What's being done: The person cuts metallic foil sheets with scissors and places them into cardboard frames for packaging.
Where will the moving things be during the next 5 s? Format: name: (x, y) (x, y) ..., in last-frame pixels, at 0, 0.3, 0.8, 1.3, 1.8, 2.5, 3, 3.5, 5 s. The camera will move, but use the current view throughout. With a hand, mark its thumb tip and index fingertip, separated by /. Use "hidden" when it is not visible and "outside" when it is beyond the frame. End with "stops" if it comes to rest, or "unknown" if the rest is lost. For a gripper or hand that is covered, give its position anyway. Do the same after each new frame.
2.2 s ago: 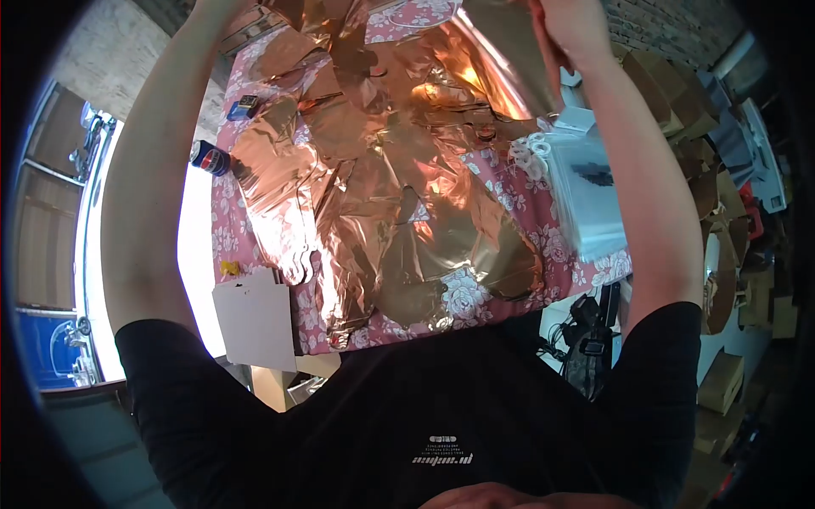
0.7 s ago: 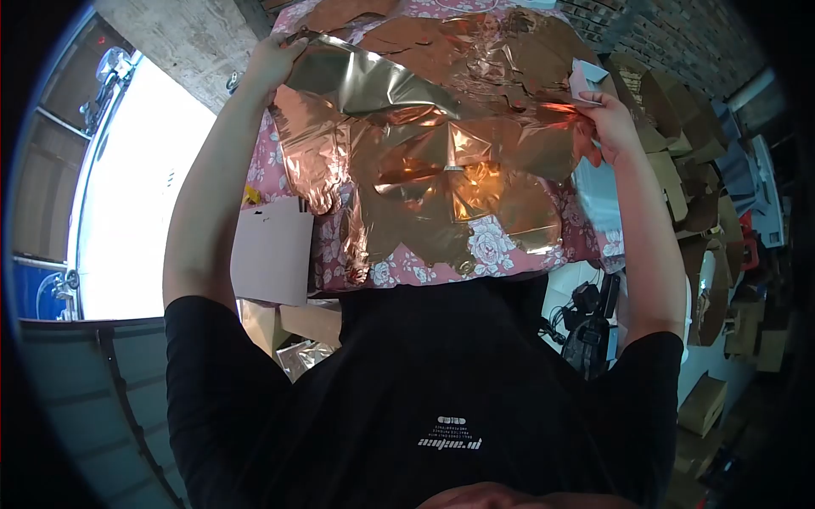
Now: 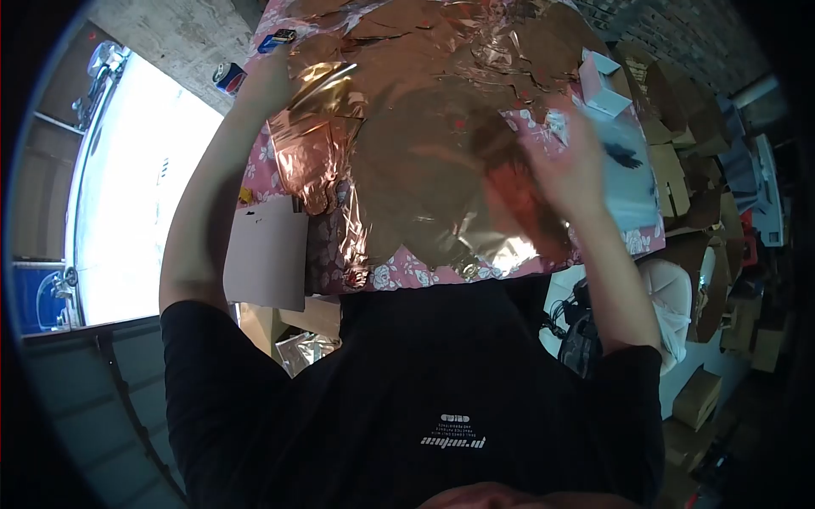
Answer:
copper foil sheet: (427, 146) (416, 175) (414, 148) (396, 16) (463, 38) (478, 40) (396, 53) (507, 26) (434, 25)
left hand: (303, 72)/(293, 50) (385, 85)/(385, 57) (397, 65)/(393, 51) outside (439, 9)/outside (281, 43)/(396, 49) outside outside outside
right hand: (533, 138)/(556, 105) (427, 166)/(443, 140) (439, 163)/(446, 154) (524, 100)/(540, 68) (511, 51)/outside (542, 43)/(527, 28) (552, 16)/(562, 9) outside (458, 23)/(457, 14)

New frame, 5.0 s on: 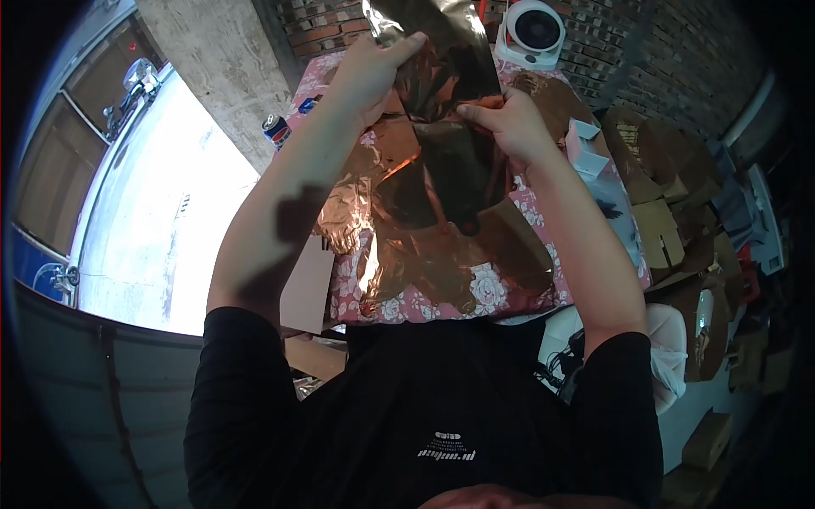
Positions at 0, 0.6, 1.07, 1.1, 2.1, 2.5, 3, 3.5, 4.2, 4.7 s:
copper foil sheet: (443, 108) (451, 108) (514, 148) (523, 156) (491, 296) (488, 252) (472, 208) (442, 239) (472, 247) (473, 239)
left hand: (416, 31)/(426, 35) (392, 27)/(406, 28) (391, 101)/(377, 102) (398, 119)/(391, 125) (504, 277)/(506, 281) (464, 217)/(471, 221) (448, 193)/(451, 179) (404, 186)/(412, 180) (427, 186)/(422, 189) (447, 184)/(435, 170)
right hand: (460, 107)/(460, 100) (492, 147)/(497, 140) (567, 141)/(563, 134) (570, 143)/(565, 135) (501, 374)/(502, 363) (492, 362)/(485, 352) (506, 303)/(523, 210) (484, 294)/(484, 279) (524, 283)/(525, 267) (528, 283)/(527, 267)

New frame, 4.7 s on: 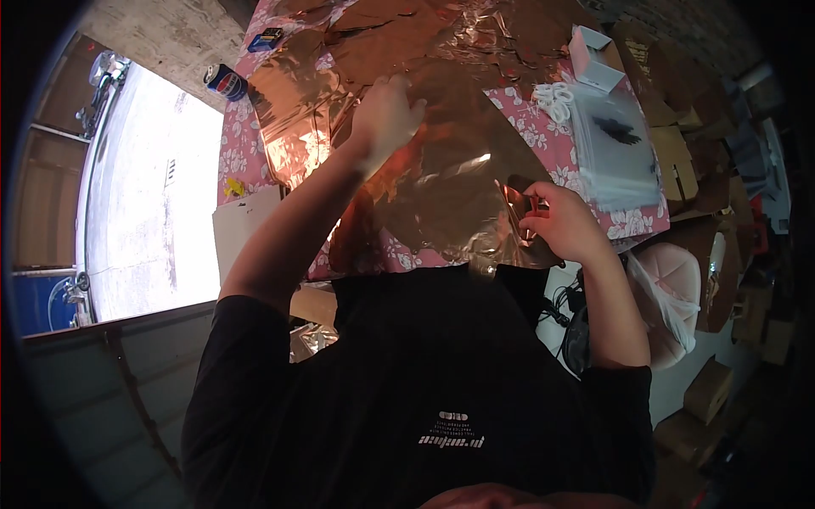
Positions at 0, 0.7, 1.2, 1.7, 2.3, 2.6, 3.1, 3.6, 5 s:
copper foil sheet: (452, 172) (452, 175) (454, 176) (446, 178) (371, 162) stops
copper foil sheet: (295, 108) (295, 108) (295, 108) (295, 108) (286, 113) (284, 118) (279, 121) (266, 106) (153, 87)
left hand: (419, 102)/(403, 86) (423, 114)/(410, 101) (429, 110)/(418, 97) (420, 96)/(410, 84) (296, 178)/(302, 148) (287, 162)/(294, 157) (286, 154)/(289, 143) (254, 131)/(251, 127) unknown
right hand: (528, 223)/(526, 202) (519, 220)/(523, 199) (525, 218)/(531, 196) (510, 217)/(524, 179) (419, 207)/(419, 188) (343, 168)/(343, 151) (306, 158)/(307, 151) (272, 110)/(286, 100) (261, 80)/(269, 12)

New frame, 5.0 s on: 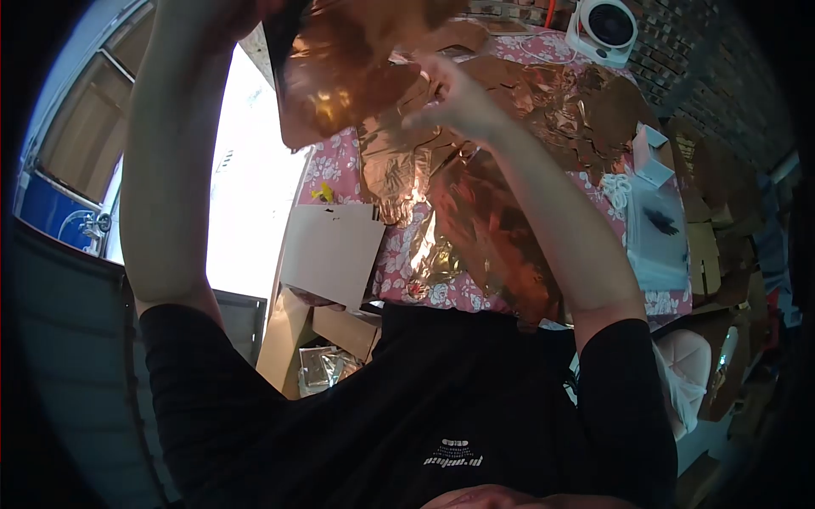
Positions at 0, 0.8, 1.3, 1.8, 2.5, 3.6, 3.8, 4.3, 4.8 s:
copper foil sheet: (350, 64) (506, 217) (535, 236) (538, 238) (538, 239) (540, 253) (536, 255) (535, 252) (517, 251)
left hand: outside (462, 68)/(466, 75) (525, 134)/(504, 131) (527, 143)/(512, 142) (523, 143)/(508, 137) (531, 242)/(542, 182) unknown
right hand: (406, 106)/(423, 49) (542, 323)/(544, 311) (559, 331)/(563, 331) (564, 315)/(576, 321) (563, 314)/(577, 318) (588, 253)/(606, 245) (588, 256)/(601, 254) (589, 252)/(587, 235) (561, 264)/(562, 235)

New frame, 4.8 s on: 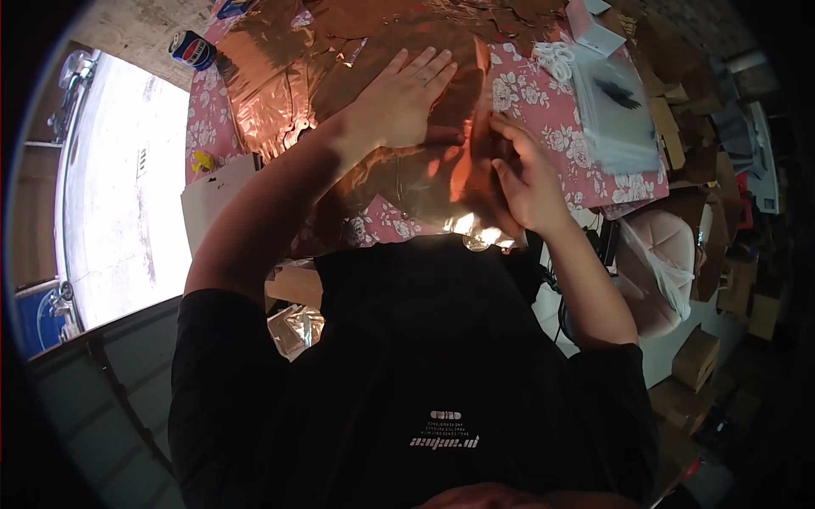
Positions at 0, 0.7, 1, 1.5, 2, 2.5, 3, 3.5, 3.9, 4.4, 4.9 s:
copper foil sheet: (439, 153) (441, 154) (437, 155) (442, 159) (444, 155) (446, 150) (461, 154) (459, 155) (452, 154) (432, 154) (428, 150)
left hand: (453, 135)/(451, 61) (446, 128)/(455, 63) (432, 126)/(453, 65) (454, 135)/(451, 61) unknown
right hand: (501, 159)/(495, 121) (452, 231)/(492, 150) (465, 234)/(521, 143) (509, 143)/(521, 138) (532, 178)/(576, 146) (488, 221)/(495, 173) (554, 191)/(590, 162) (545, 176)/(550, 144) (524, 149)/(516, 139) (456, 159)/(462, 137) (472, 181)/(471, 134)

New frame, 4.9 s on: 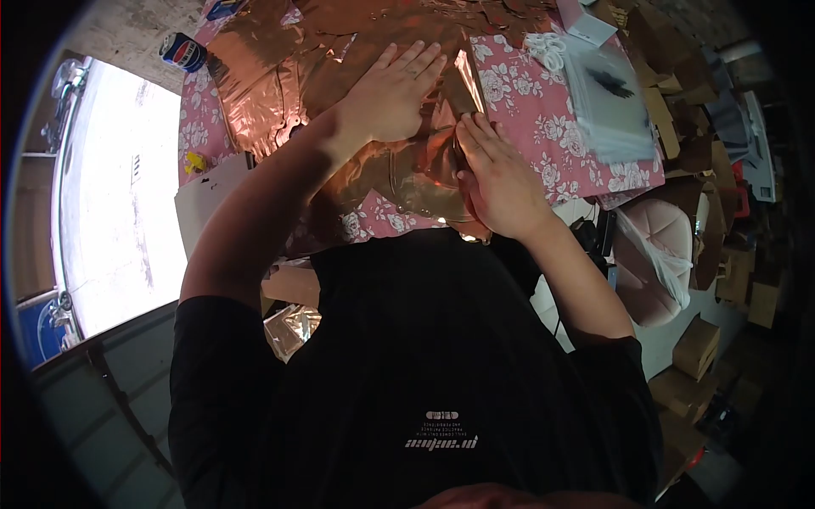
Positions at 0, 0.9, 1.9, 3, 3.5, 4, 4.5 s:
copper foil sheet: (420, 143) (427, 138) (419, 128) (417, 132) (434, 131) (433, 122) (436, 122)
left hand: (415, 103)/(440, 55) (475, 102)/(491, 62) (397, 33)/(380, 12) (357, 114)/(339, 96) (443, 93)/(440, 90) (443, 162)/(442, 121) (443, 159)/(442, 116)
right hand: (466, 172)/(463, 125) (464, 172)/(463, 130) (461, 177)/(459, 132) (461, 175)/(458, 131) (459, 195)/(466, 147) (472, 182)/(466, 140) (484, 162)/(479, 142)

